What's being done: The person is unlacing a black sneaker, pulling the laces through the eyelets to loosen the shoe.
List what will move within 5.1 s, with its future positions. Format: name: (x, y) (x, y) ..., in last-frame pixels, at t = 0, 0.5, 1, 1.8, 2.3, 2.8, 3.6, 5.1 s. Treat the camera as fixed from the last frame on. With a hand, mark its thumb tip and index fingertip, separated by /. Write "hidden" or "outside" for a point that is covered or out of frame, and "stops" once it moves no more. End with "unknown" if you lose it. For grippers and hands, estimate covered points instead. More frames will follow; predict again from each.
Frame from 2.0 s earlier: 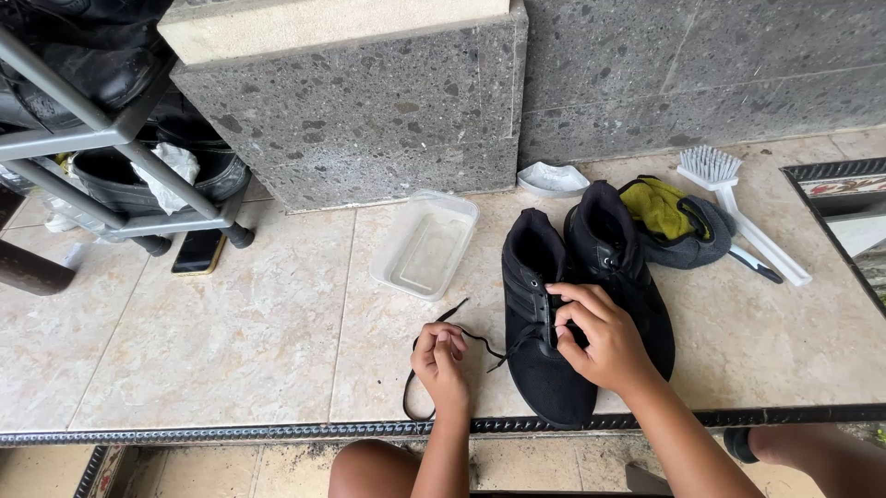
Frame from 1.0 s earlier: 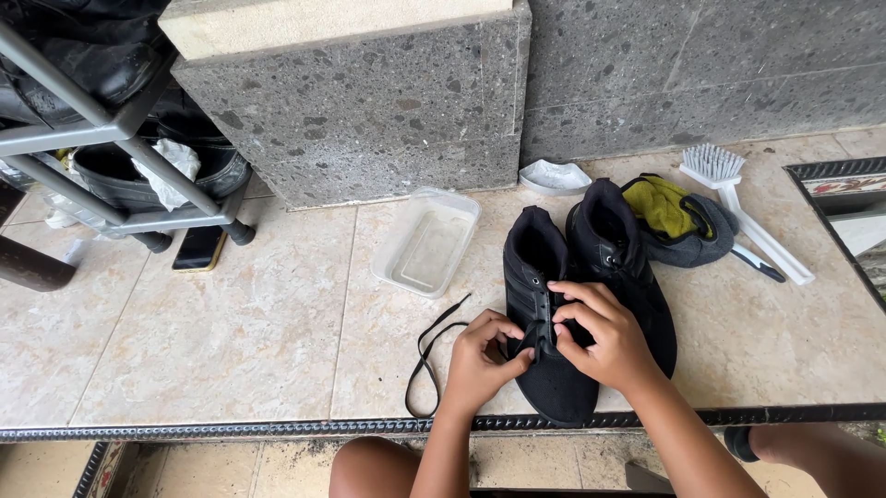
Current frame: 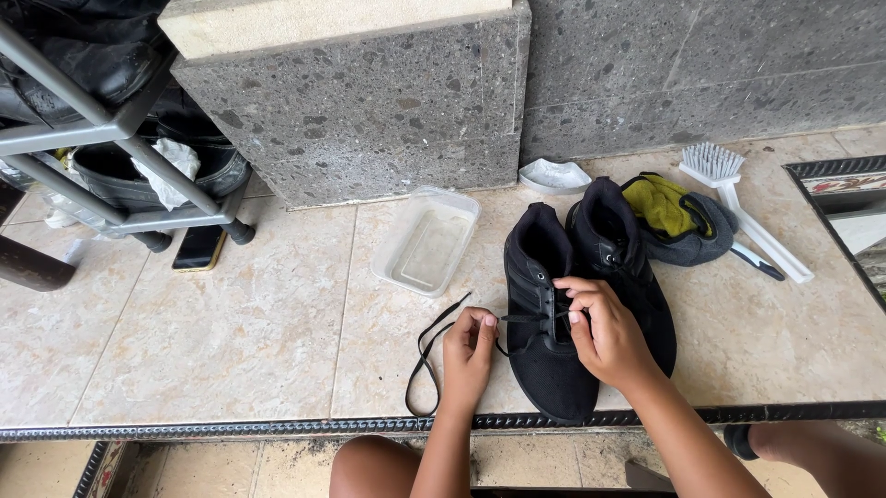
left hand: (491, 313)/(498, 328) (489, 314)/(495, 323) (491, 315)/(501, 326) (498, 316)/(508, 319) (502, 317)/(511, 318) (515, 322)/(520, 327) (513, 321)/(516, 322) (525, 334)/(526, 325)
right hand: (575, 310)/(574, 317) (559, 317)/(558, 320) (568, 307)/(565, 319) (566, 307)/(560, 318) (558, 318)/(557, 320) (570, 320)/(575, 330) stops

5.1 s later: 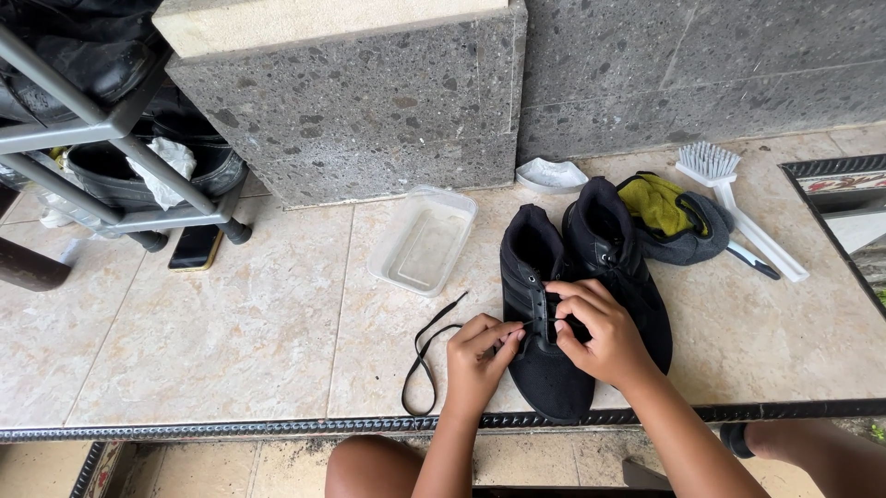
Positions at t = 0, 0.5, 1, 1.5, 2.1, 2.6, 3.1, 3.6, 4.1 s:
black shoelace: (461, 329) (460, 329) (462, 329) (454, 326) (457, 334) (617, 287) (445, 334) stops
left hand: (521, 332)/(523, 323) (530, 338)/(532, 318) (526, 340)/(539, 319) (512, 331)/(526, 313) (532, 335)/(506, 291) (536, 335)/(544, 338) (547, 354)/(552, 344) (542, 357)/(549, 337) (536, 360)/(536, 334)
right hand: (562, 322)/(564, 321) (567, 321)/(573, 325) (561, 324)/(568, 326) (600, 307)/(601, 307) (562, 326)/(567, 324) (691, 271)/(685, 272) (637, 299)/(640, 252) (579, 337)/(552, 315) (541, 358)/(541, 356)

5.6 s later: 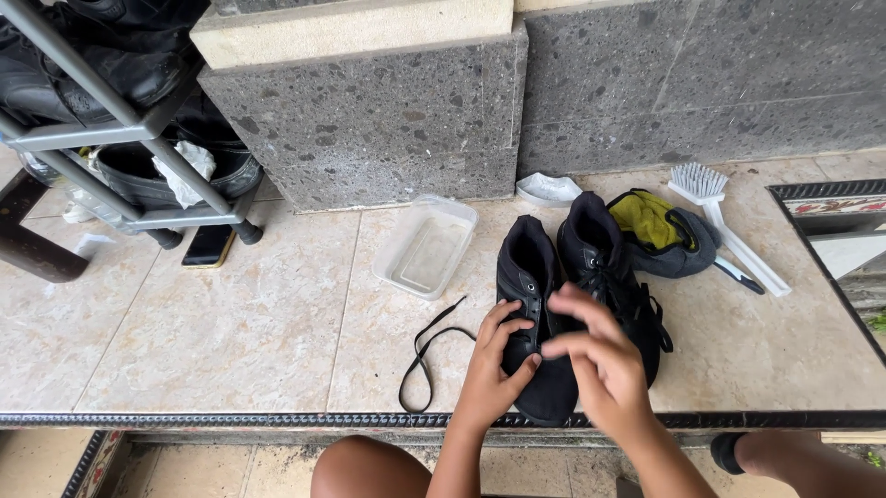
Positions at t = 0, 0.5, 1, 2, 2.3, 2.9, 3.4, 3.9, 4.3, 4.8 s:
black shoelace: (443, 331) (443, 331) (443, 331) (442, 331) (536, 340) (532, 344) (546, 335) stops
left hand: (536, 353)/(534, 329) (534, 354)/(530, 329) (534, 352)/(528, 326) (521, 348)/(520, 318) (518, 354)/(521, 322) (516, 355)/(520, 322) (516, 355)/(521, 323) (516, 349)/(523, 329) (504, 333)/(510, 335) (510, 340)/(511, 335)

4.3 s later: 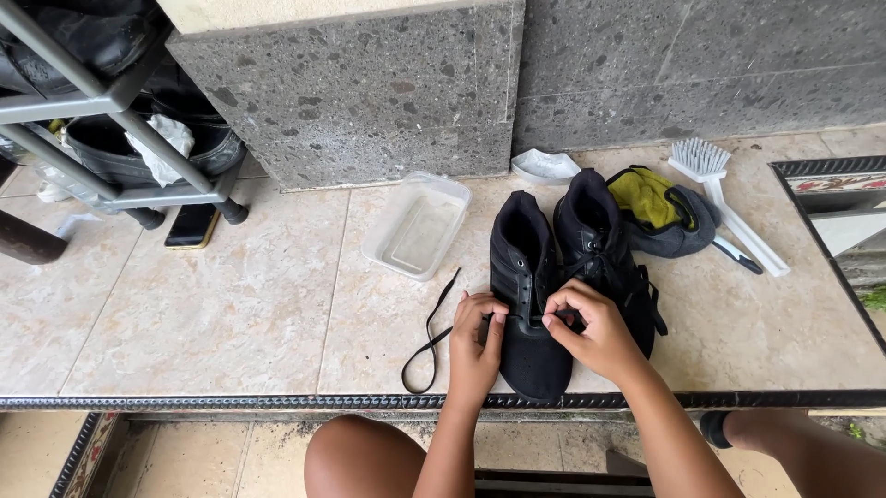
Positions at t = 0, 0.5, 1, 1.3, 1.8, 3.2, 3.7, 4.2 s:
black shoelace: (540, 320) (543, 314) (554, 303) (547, 303) (544, 305) (548, 306) (537, 309) (548, 305)
right hand: (546, 315)/(545, 315) (554, 305)/(554, 304) (583, 287)/(574, 291) (556, 309)/(550, 297) (553, 308)/(546, 300) unknown

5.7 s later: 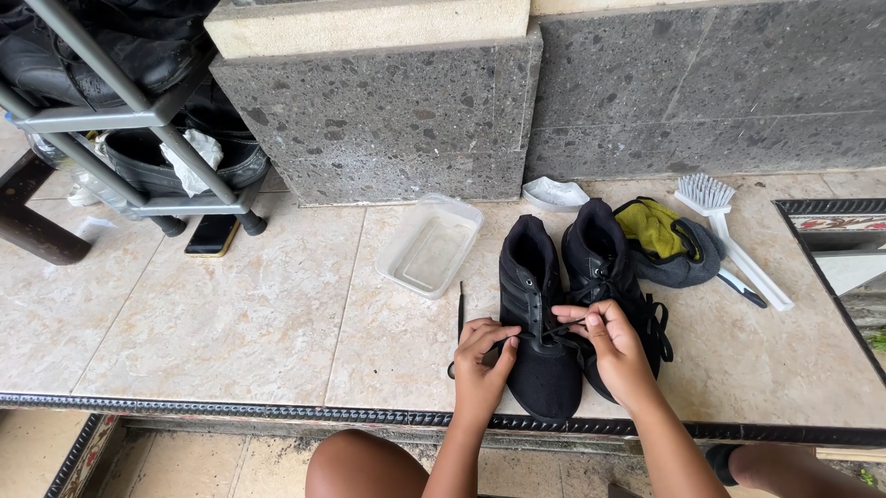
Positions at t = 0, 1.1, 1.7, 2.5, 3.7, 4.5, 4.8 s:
black shoelace: (565, 326) (570, 322) (576, 320) (583, 317) stops
right hand: (591, 315)/(582, 323) (576, 319)/(562, 315) (563, 334)/(553, 323) (566, 328)/(564, 304) (599, 311)/(590, 312) (562, 331)/(558, 328) (594, 312)/(587, 313)

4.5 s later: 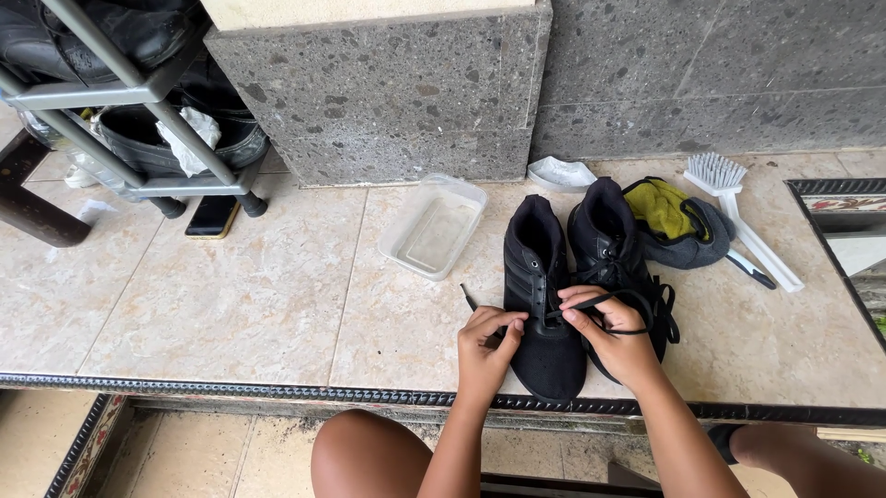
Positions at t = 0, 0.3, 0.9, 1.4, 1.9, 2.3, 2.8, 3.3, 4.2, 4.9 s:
right hand: (566, 312)/(562, 310) (599, 294)/(592, 294) (587, 298)/(576, 299) (592, 298)/(588, 280) (575, 311)/(572, 303) (601, 302)/(620, 310) (567, 316)/(564, 309) (592, 306)/(615, 309) (569, 314)/(567, 302) (586, 305)/(579, 304)

